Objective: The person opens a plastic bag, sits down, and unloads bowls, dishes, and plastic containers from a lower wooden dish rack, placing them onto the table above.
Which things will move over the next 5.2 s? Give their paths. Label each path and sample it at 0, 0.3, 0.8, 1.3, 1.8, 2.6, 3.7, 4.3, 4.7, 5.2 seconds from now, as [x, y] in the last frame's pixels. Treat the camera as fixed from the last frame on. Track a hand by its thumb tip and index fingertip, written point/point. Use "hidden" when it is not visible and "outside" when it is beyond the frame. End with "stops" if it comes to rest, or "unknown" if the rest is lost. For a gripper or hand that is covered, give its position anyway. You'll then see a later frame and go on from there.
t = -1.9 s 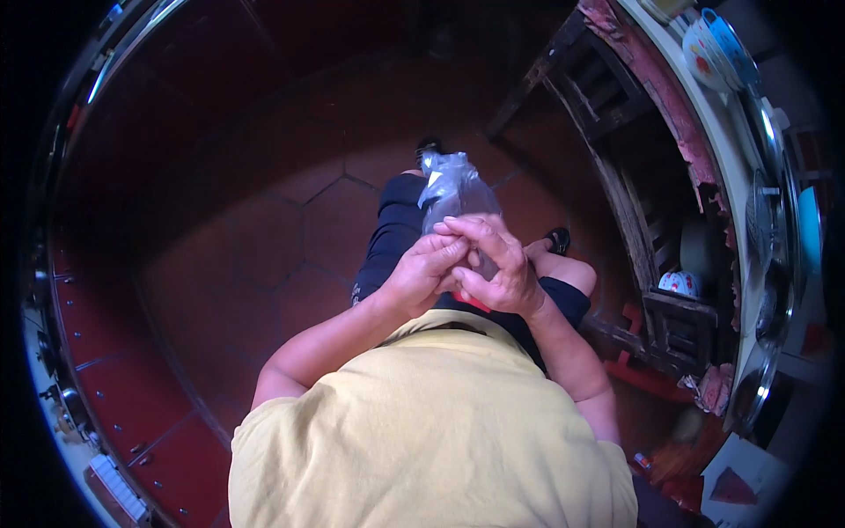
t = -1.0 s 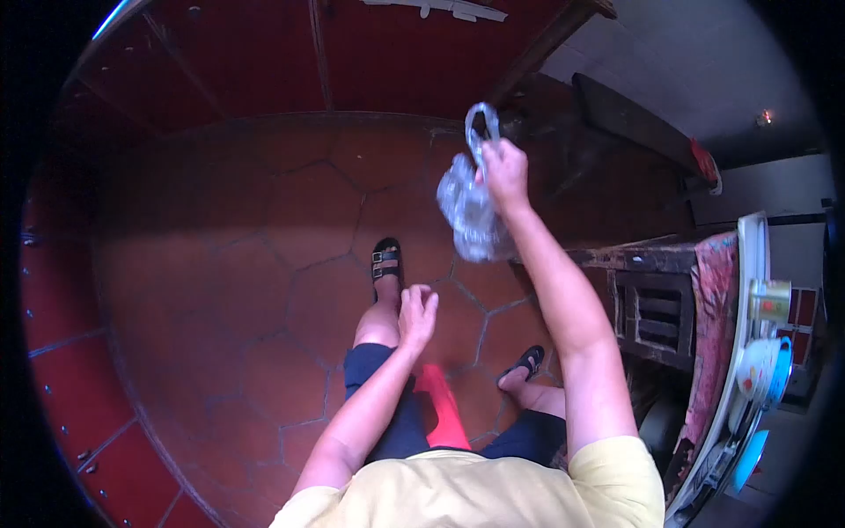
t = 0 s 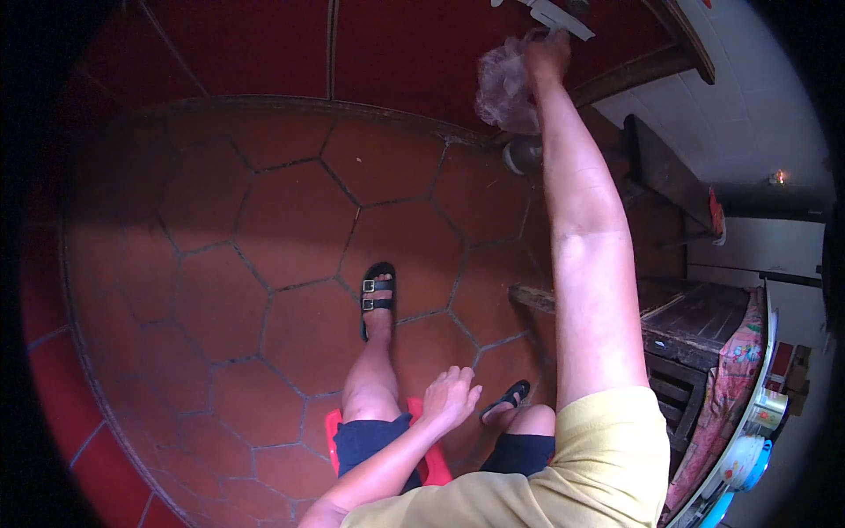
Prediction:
clear plastic bag: [507, 87] [516, 91] [492, 60] [491, 64] [468, 69] stops
white two-handled casserole pot: [634, 484] [634, 484] [634, 484] [634, 484] [634, 484] [634, 484] [625, 466] [634, 463] [639, 461] [647, 452]
left hand: [477, 389]/[468, 377] [476, 388]/[467, 376] [479, 387]/[470, 375] [480, 385]/[470, 374] [482, 381]/[471, 372] [477, 418]/[472, 406] [464, 460]/[475, 440] [470, 456]/[482, 438] stops
right hand: [531, 30]/[547, 26] [536, 31]/[558, 24] [556, 34]/[567, 29] [555, 35]/[562, 28] [467, 226]/[477, 212] [548, 517]/[551, 514] [626, 469]/[626, 461] [634, 460]/[634, 453] [636, 462]/[637, 455] [642, 465]/[645, 457]

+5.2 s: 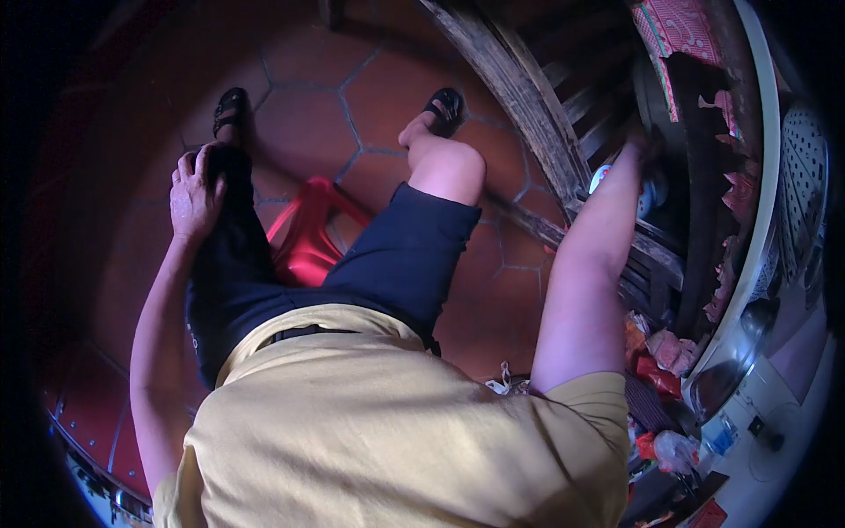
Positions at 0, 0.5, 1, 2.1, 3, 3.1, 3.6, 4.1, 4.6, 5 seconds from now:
white two-handled casserole pot: [655, 95] [584, 62] [477, 163] [203, 361] [221, 390] [224, 390] [205, 418] hidden hidden hidden
red-rimmed enamel bowl with flower: hidden hidden hidden [267, 317] [230, 428] [232, 432] [524, 507] [248, 440] [263, 414] outside
shallow white dish: hidden hidden hidden [194, 278] [227, 295] [231, 297] [253, 307] hidden hidden hidden
left hand: [216, 173]/[205, 145] [212, 179]/[198, 150] [244, 172]/[229, 140] [185, 246]/[240, 207] [235, 290]/[278, 255] [238, 285]/[282, 257] [217, 288]/[262, 261] unknown
right hand: [656, 113]/[655, 102] [600, 129]/[603, 100] [521, 242]/[535, 175] [352, 428]/[328, 427] [323, 516]/[289, 509] [325, 518]/[291, 512] outside [379, 514]/outside [343, 485]/[332, 495] outside

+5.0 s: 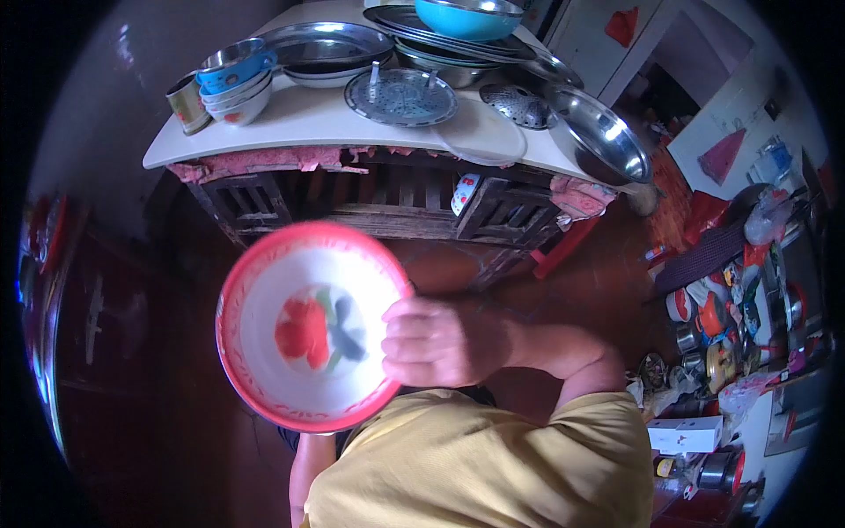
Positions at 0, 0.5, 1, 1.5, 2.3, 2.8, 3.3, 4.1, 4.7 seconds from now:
white two-handled casserole pot: hidden hidden hidden hidden hidden [367, 321] [376, 332] [389, 347] [394, 347]
red-rimmed enamel bowl with flower: [317, 326] [611, 109] [583, 127] [590, 134] stops
shallow white dish: hidden hidden hidden [326, 351] [338, 321] [346, 337] [352, 343] [378, 348] [363, 356]
right hand: [409, 378]/[396, 364] [623, 150]/[625, 136] [586, 138]/[590, 116] [374, 376]/[370, 371] [394, 349]/[394, 346] [413, 351]/[411, 345] [415, 354]/[413, 349] [397, 330]/[371, 322] [395, 341]/[390, 335]

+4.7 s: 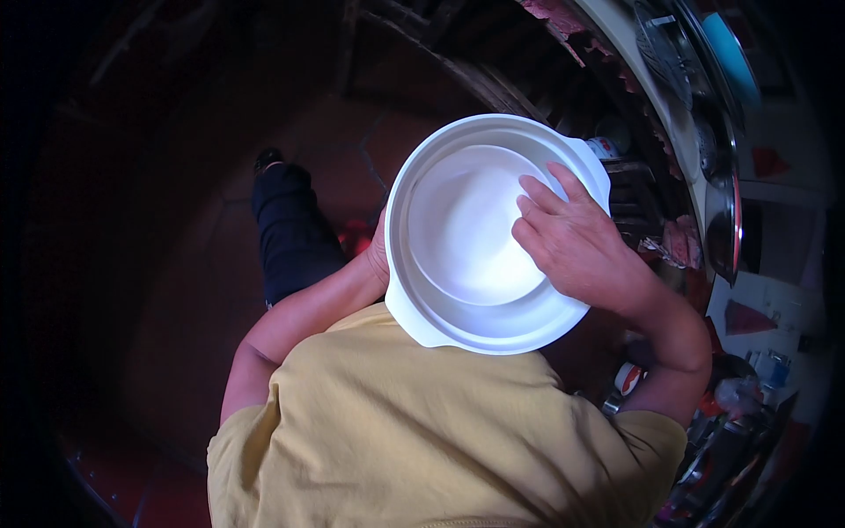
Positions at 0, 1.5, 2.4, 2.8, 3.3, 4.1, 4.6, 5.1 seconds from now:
white two-handled casserole pot: [498, 235] [510, 231] [513, 228] [510, 227] [512, 230] [499, 225] [483, 212] [467, 176]
shallow white dish: [482, 224] [495, 221] [497, 220] [494, 219] [497, 223] [486, 228] [509, 221] [733, 188]
left hand: [418, 182]/[459, 189] [424, 174]/[473, 182] [422, 171]/[471, 181] [422, 172]/[468, 180] [424, 173]/[473, 183] [423, 174]/[462, 176] [437, 165]/[473, 175] [465, 142]/[498, 158]
right hand: [537, 236]/[532, 226] [525, 172]/[524, 148] [528, 172]/[527, 149] [538, 173]/[532, 151] [527, 176]/[529, 154] [526, 186]/[527, 172] [569, 182]/[578, 163] [755, 224]/[756, 197]

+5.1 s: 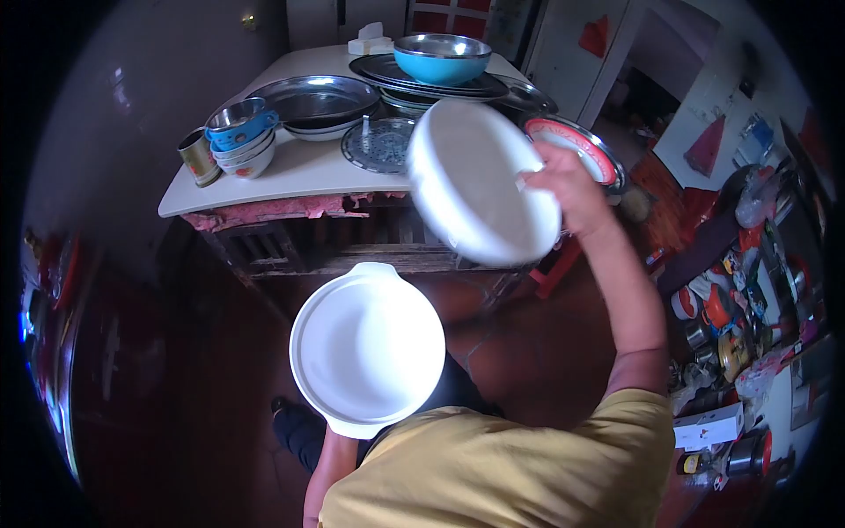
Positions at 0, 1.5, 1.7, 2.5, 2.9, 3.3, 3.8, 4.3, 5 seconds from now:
white two-handled casserole pot: [367, 350] [379, 338] [385, 341] [564, 123] stops
shallow white dish: [483, 182] [553, 155] [553, 155] hidden hidden hidden hidden hidden hidden
white bowl with red floral pattern: hidden hidden hidden hidden [441, 213] [441, 213] hidden hidden [455, 181]
left hand: [342, 338]/[370, 326] [330, 339]/[363, 320] [328, 337]/[363, 319] [327, 379]/[344, 370] [304, 408]/[307, 401] [297, 416]/[284, 410] [287, 418]/[277, 415] stops
right hand: [519, 178]/[504, 157] [487, 354]/[462, 309] [469, 362]/[455, 346] [596, 146]/[608, 138] [584, 151]/[603, 129] [420, 300]/[408, 295] [429, 201]/[431, 190] [458, 205]/[451, 186] [474, 219]/[466, 201]

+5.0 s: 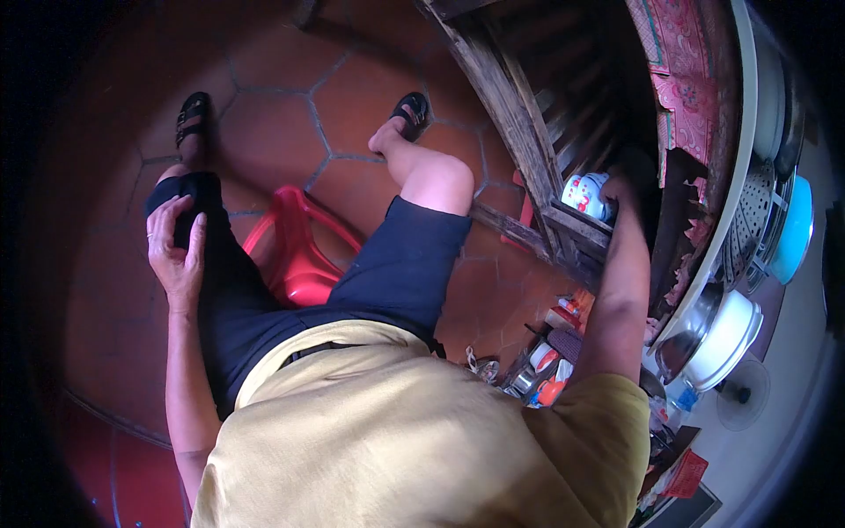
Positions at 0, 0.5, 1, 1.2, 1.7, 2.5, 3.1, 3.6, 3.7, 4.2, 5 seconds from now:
white bowl with red floral pattern: [634, 169] [613, 151] [590, 133] [580, 126] [766, 237] [789, 139] [789, 139] [789, 139] [789, 139] hidden hidden
small white bowl with red cartoon print: [589, 197] [589, 197] [589, 197] [589, 197] [589, 197] [589, 197] [577, 187] [576, 184] [579, 184] [584, 181] [604, 178]
left hand: [197, 215]/[188, 200] [201, 211]/[189, 197] [202, 217]/[188, 204] [201, 225]/[187, 214] [201, 233]/[189, 224] [202, 236]/[191, 227] [205, 223]/[197, 213] [210, 202]/[204, 193] stops
right hand: [596, 200]/[606, 175] [602, 180]/[618, 164] [611, 156]/[623, 146] [587, 145]/[597, 137] [730, 277]/[724, 201] [807, 220]/[758, 164] [574, 195]/[585, 183] [566, 202]/[584, 176] [569, 196]/[584, 176] [576, 190]/[587, 162] [590, 165]/[599, 145]

